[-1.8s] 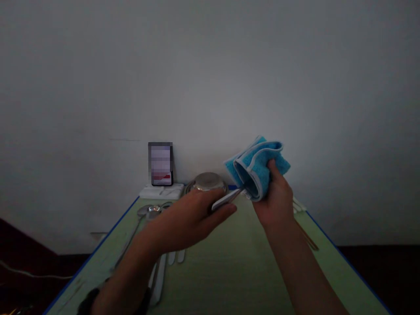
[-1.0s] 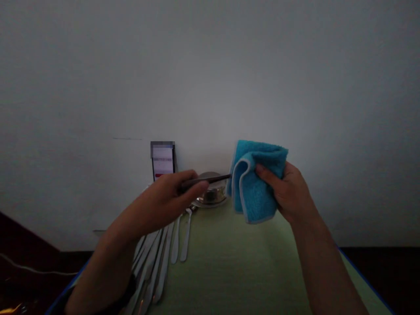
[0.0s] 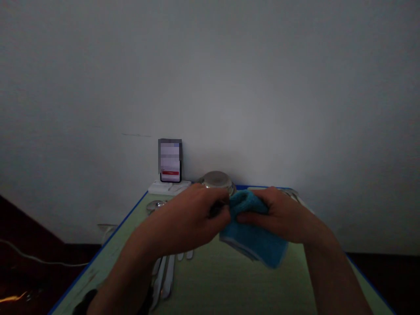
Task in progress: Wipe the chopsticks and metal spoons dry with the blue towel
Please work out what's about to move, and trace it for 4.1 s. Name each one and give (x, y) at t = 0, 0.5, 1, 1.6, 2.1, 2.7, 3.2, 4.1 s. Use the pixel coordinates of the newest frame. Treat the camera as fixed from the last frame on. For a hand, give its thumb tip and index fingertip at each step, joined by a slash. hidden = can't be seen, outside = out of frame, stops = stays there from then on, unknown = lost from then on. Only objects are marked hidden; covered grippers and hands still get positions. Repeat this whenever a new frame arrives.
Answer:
blue towel: (254, 230) (268, 198) (269, 196) (260, 210) (262, 199) (266, 194) (261, 211) (253, 225)
metal spoon: (224, 202) (234, 187) (235, 183) (228, 187) (228, 179) (233, 179) (230, 190) (224, 201)
left hand: (230, 208)/(226, 218) (216, 185)/(208, 199) (223, 186)/(214, 192) (217, 183)/(210, 189) (218, 179)/(211, 184) (220, 181)/(213, 187) (220, 189)/(212, 196) (221, 203)/(218, 211)
right hand: (240, 217)/(238, 215) (264, 185)/(260, 184) (267, 176)/(262, 184) (256, 192)/(249, 191) (257, 187)/(253, 180) (258, 178)/(257, 181) (254, 198)/(252, 199) (243, 214)/(245, 216)

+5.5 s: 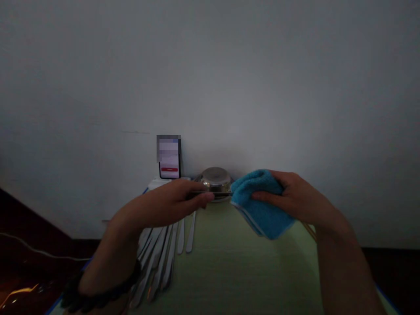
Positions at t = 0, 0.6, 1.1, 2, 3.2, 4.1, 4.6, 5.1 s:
blue towel: (262, 204) (260, 167) (265, 198) (262, 204) stops
metal spoon: (224, 194) (226, 184) (226, 186) (223, 189) stops
left hand: (211, 196)/(205, 208) (224, 193)/(209, 211) (218, 193)/(207, 208) (216, 192)/(200, 209) (219, 194)/(205, 210) stops
right hand: (254, 194)/(251, 187) (268, 155)/(259, 163) (257, 183)/(253, 181) (253, 190)/(249, 187) (253, 189)/(249, 186) stops

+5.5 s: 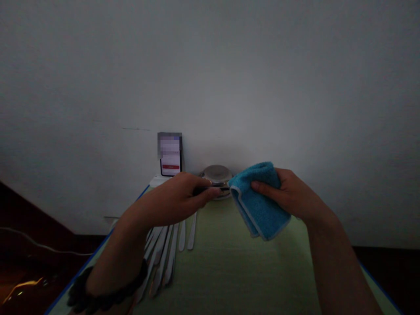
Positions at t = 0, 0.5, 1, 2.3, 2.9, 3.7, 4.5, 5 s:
blue towel: (261, 200) (258, 195) (258, 184) (264, 164) (268, 160) (239, 169) (238, 170) (255, 162)
metal spoon: (225, 188) (225, 188) (224, 179) (239, 186) (243, 191) hidden hidden (229, 181)
left hand: (221, 193)/(208, 207) (219, 192)/(208, 205) (213, 168)/(203, 195) (229, 203)/(226, 214) (233, 206)/(228, 218) (234, 197)/(234, 202) (217, 195)/(213, 205) (225, 187)/(215, 202)
right hand: (252, 184)/(250, 184) (254, 176)/(255, 187) (259, 167)/(252, 176) (281, 152)/(268, 150) (282, 151)/(270, 149) (252, 162)/(241, 162) (250, 158)/(244, 156) (269, 150)/(255, 148)

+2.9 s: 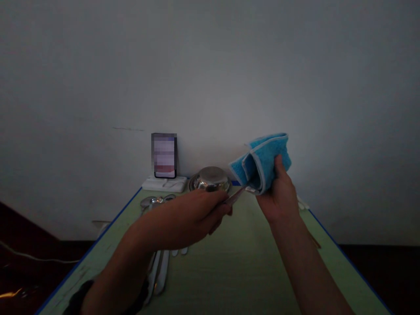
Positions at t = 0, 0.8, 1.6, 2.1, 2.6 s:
blue towel: (262, 163) (234, 172) (233, 173) (249, 165) (235, 170)
metal spoon: (237, 194) hidden hidden (224, 184) hidden
left hand: (228, 209)/(223, 222) (228, 200)/(229, 205) (212, 198)/(207, 209) (219, 191)/(209, 206) (214, 191)/(211, 203)
right hand: (276, 154)/(264, 152) (247, 165)/(236, 165) (244, 161)/(239, 159) (263, 154)/(249, 151) (246, 162)/(241, 156)

